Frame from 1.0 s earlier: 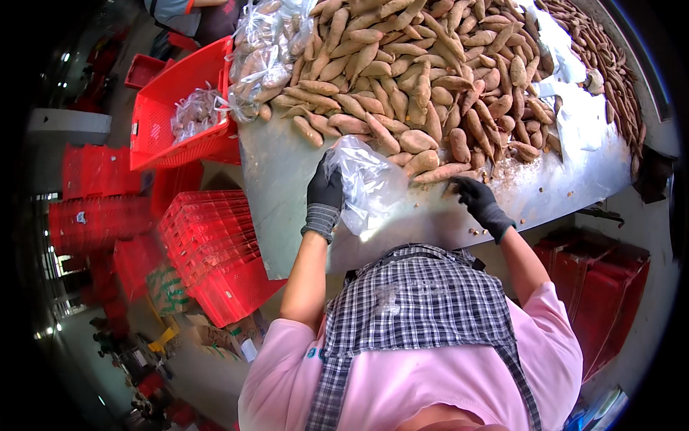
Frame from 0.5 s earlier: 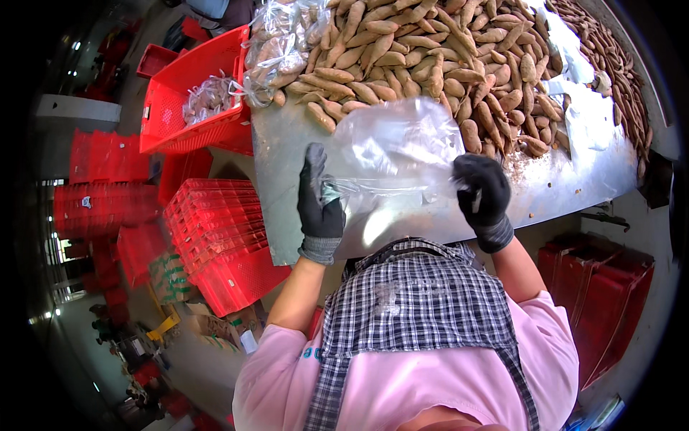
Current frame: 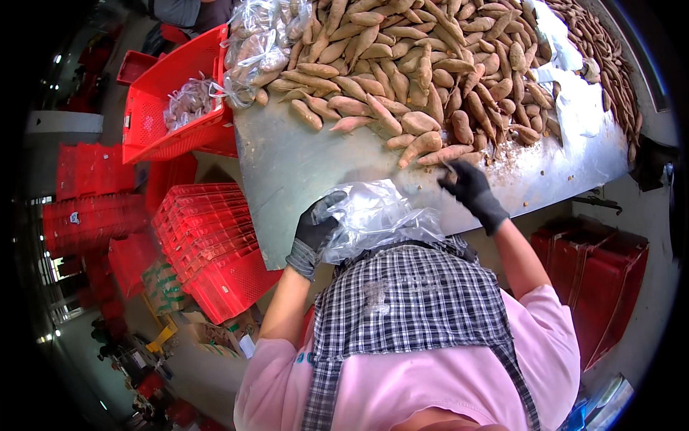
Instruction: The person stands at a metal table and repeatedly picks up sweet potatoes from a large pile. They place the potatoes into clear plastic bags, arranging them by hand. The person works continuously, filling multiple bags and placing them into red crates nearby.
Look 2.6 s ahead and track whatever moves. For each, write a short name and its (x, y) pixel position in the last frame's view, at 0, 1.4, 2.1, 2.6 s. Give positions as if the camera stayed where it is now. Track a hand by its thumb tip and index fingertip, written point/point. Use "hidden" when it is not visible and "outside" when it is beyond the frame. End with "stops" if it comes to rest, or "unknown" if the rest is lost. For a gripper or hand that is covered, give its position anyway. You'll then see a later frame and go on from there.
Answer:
clear plastic bag: (377, 219) (425, 176) (422, 208) (414, 206)
tan sweet potato: (421, 147) (408, 178) (399, 193) (394, 167)
left hand: (340, 224)/(342, 196) (413, 200)/(420, 171) (393, 159)/(414, 152) (395, 172)/(407, 167)
right hand: (441, 183)/(441, 170) (461, 159)/(450, 148) (427, 140)/(423, 125) (427, 175)/(418, 150)

